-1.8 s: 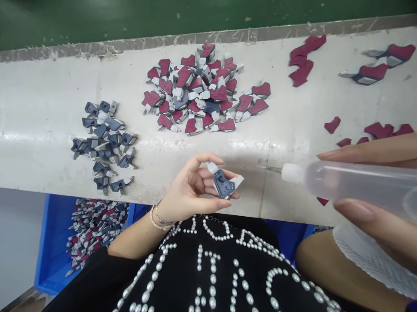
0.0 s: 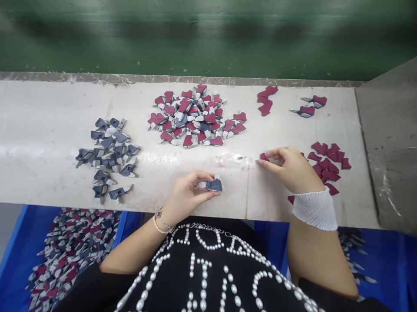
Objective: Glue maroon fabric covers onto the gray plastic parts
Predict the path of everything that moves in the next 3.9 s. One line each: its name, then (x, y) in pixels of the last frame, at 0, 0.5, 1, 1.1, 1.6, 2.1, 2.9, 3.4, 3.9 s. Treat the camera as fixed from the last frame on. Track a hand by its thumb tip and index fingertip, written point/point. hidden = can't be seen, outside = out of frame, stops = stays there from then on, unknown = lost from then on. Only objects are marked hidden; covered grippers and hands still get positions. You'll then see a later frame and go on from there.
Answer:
gray plastic part: (212, 184) (219, 187) (220, 185) (221, 185) (222, 188) (224, 192) (224, 191) (226, 193) (224, 199)
maroon fabric cover: (265, 157) (241, 195) (222, 189) (222, 189) (224, 192) (226, 196) (225, 195) (225, 200) hidden
left hand: (219, 194)/(212, 182) (225, 196)/(217, 184) (226, 195)/(220, 186) (227, 195)/(221, 186) (227, 199)/(225, 190) (229, 209)/(223, 194) (227, 205)/(223, 195) (228, 207)/(225, 198) (228, 205)/(221, 199)
right hand: (261, 158)/(267, 158) (240, 196)/(233, 195) (229, 188)/(230, 195) (228, 187)/(231, 195) (228, 188)/(234, 196) (230, 194)/(226, 194) (229, 197)/(229, 196) (228, 193)/(231, 199) (233, 202)/(227, 205)

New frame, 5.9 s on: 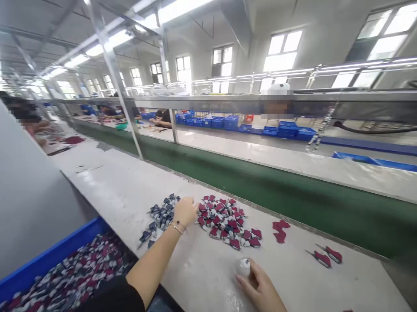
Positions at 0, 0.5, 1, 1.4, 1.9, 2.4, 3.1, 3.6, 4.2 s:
clear plastic glue bottle: (244, 268) (254, 271) (270, 277) (260, 264) (260, 263) (256, 264) (254, 265) (253, 273) (260, 277)
gray plastic part: hidden (183, 207) (222, 259) (232, 257) (235, 264) stops
left hand: (199, 208)/(194, 203) (192, 209)/(188, 203) (221, 263)/(225, 250) (236, 275)/(233, 249) (238, 277)/(236, 253) (237, 280)/(238, 256) (238, 279)/(237, 255) (236, 280)/(236, 253) (234, 281)/(234, 253)

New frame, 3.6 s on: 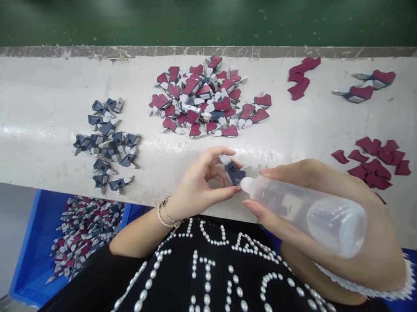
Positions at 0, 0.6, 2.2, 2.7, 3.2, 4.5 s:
clear plastic glue bottle: (306, 212) (319, 207) hidden (330, 247) (361, 166) (259, 155)
gray plastic part: (233, 172) (232, 171) (235, 186) (239, 190) (227, 184) (219, 171)
left hand: (243, 190)/(236, 155) (238, 189)/(234, 155) (242, 211)/(238, 163) (244, 214)/(244, 168) (233, 209)/(231, 162) (230, 183)/(220, 169)
right hand: (247, 198)/(268, 193) (257, 195)/(276, 191) unknown

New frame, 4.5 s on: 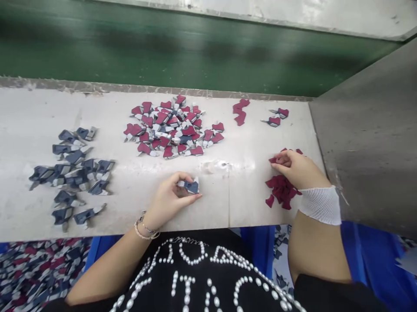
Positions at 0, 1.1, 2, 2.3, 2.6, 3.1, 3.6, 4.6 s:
gray plastic part: (191, 185) (199, 193) (202, 193) (203, 194) (203, 198) (206, 201) (205, 204) (208, 208)
maroon fabric cover: (274, 160) (213, 205) (202, 197) (203, 197) (203, 202) (202, 208) (202, 212) (204, 217)
left hand: (201, 194)/(192, 183) (205, 201)/(198, 192) (211, 203)/(203, 194) (212, 207)/(204, 196) (212, 211)/(204, 200) (209, 215)/(206, 207) (208, 218)/(204, 209) (209, 227)/(205, 216)
right hand: (271, 161)/(275, 160) (215, 207)/(213, 208) (209, 191)/(214, 199) (208, 195)/(217, 198) (209, 203)/(207, 192) (207, 206)/(206, 199) (208, 204)/(208, 206) (214, 210)/(209, 213)

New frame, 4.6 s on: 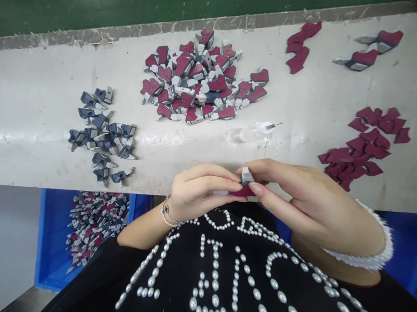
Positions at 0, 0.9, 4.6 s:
gray plastic part: (244, 180) (234, 173) hidden
maroon fabric cover: (242, 191) (237, 180) hidden
gray plastic part: (104, 94) (104, 94) (208, 161)
left hand: (243, 201)/(242, 189) (236, 183)/(230, 173) (224, 168)/(210, 155)
right hand: (253, 184)/(246, 186) (246, 181)/(229, 170) (277, 152)/(283, 117)

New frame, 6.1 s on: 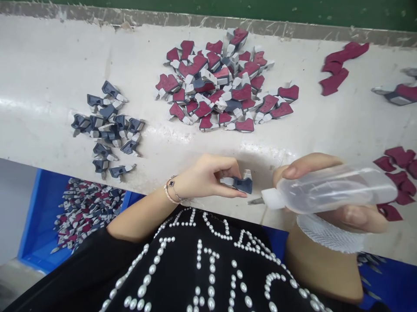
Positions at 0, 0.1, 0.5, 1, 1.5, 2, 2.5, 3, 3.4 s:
clear plastic glue bottle: (332, 190) (330, 191) (312, 181) (299, 188) (287, 196) (287, 196) (285, 198) (286, 204) (294, 217)
gray plastic part: (241, 183) (242, 184) (236, 176) (234, 184) stops
left hand: (247, 199)/(233, 184) (247, 199)/(237, 183) (246, 200)/(239, 172) (243, 202)/(240, 182) stops
right hand: (340, 206)/(296, 184) (331, 214)/(288, 178) (273, 200)/(275, 170) unknown

